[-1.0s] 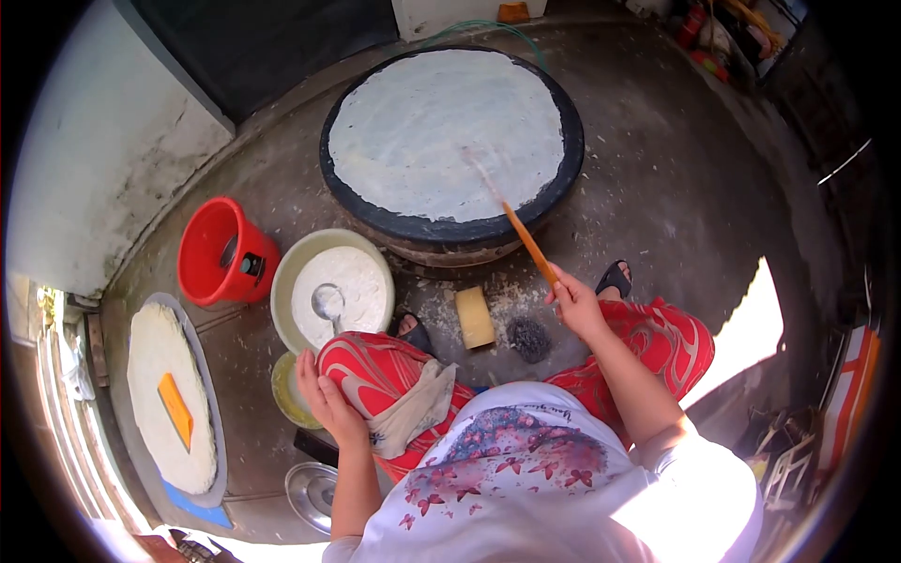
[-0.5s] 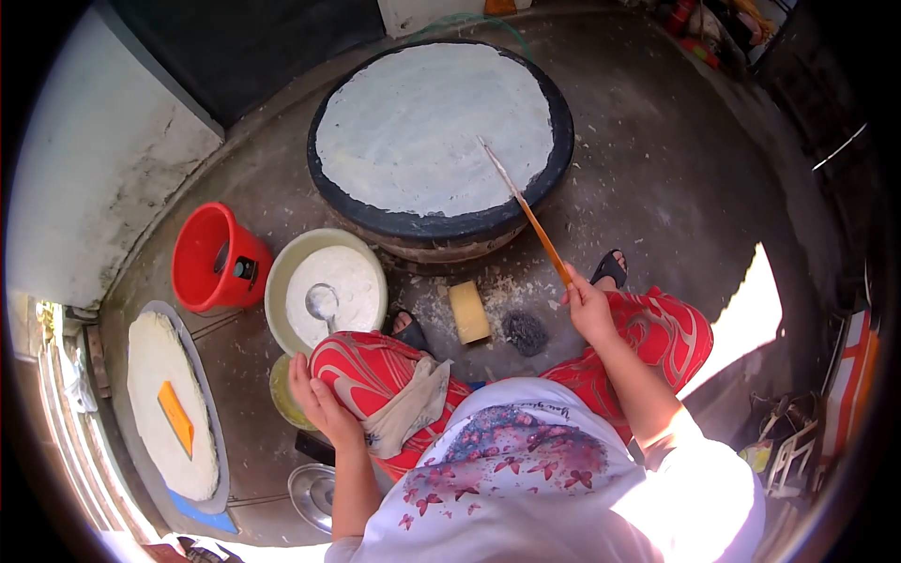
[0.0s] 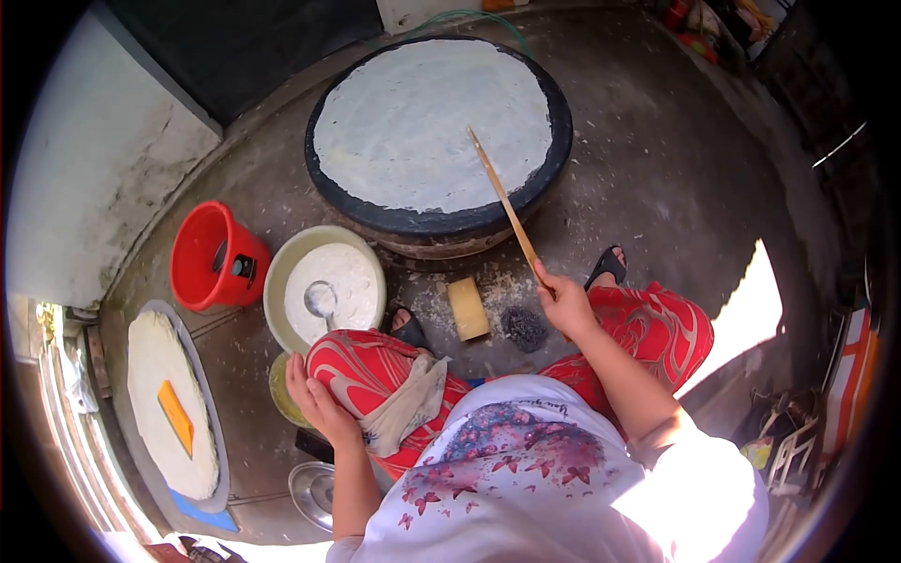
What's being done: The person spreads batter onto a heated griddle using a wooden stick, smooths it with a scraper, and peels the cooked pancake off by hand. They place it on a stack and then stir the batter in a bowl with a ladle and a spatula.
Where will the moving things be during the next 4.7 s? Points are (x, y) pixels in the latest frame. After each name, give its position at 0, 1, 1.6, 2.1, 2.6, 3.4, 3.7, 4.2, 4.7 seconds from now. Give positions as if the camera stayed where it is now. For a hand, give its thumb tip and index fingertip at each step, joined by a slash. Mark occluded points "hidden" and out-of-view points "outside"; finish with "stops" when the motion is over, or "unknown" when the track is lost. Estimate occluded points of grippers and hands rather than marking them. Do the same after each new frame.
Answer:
long wooden spreading stick: (510, 211) (515, 211) (537, 188) (473, 151) (524, 131) (525, 145) (378, 230) (350, 288) (345, 288)
right hand: (540, 292)/(536, 264) (546, 284)/(545, 256) (564, 235)/(557, 217) (498, 178)/(489, 167) (541, 154)/(533, 146) (529, 173)/(522, 167) (436, 269)/(424, 259) (403, 328)/(394, 289) (504, 340)/(499, 331)

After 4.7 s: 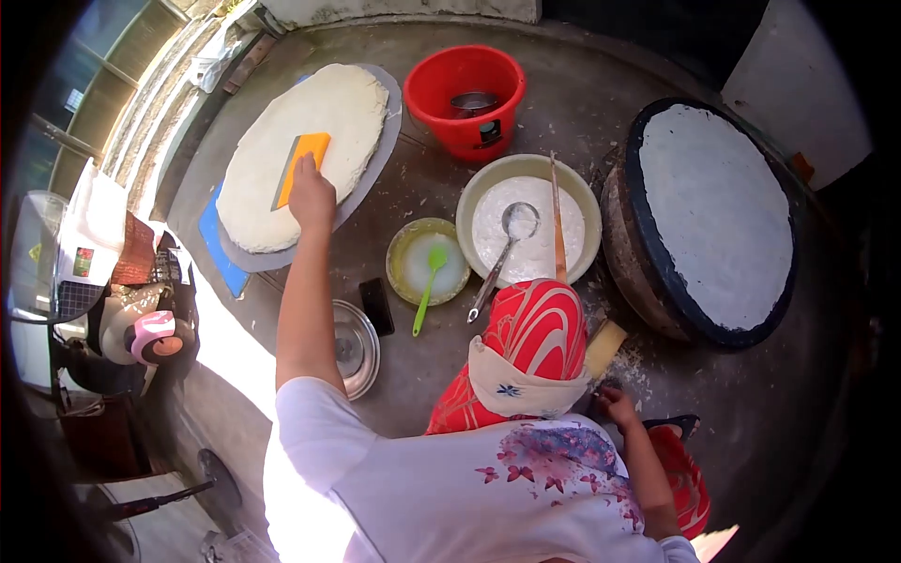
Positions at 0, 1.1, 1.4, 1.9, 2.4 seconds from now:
orange plastic scraper with metal edge: (300, 167) (610, 281) (755, 316) (798, 289) (797, 198)
left hand: (315, 173)/(309, 156) (574, 294)/(608, 277) (571, 300)/(597, 261) (613, 302)/(601, 260) (649, 263)/(636, 235)
right hand: (599, 398)/(600, 387) (659, 316)/(677, 291) (763, 329)/(769, 325) (803, 296)/(818, 298) (804, 210)/(812, 202)

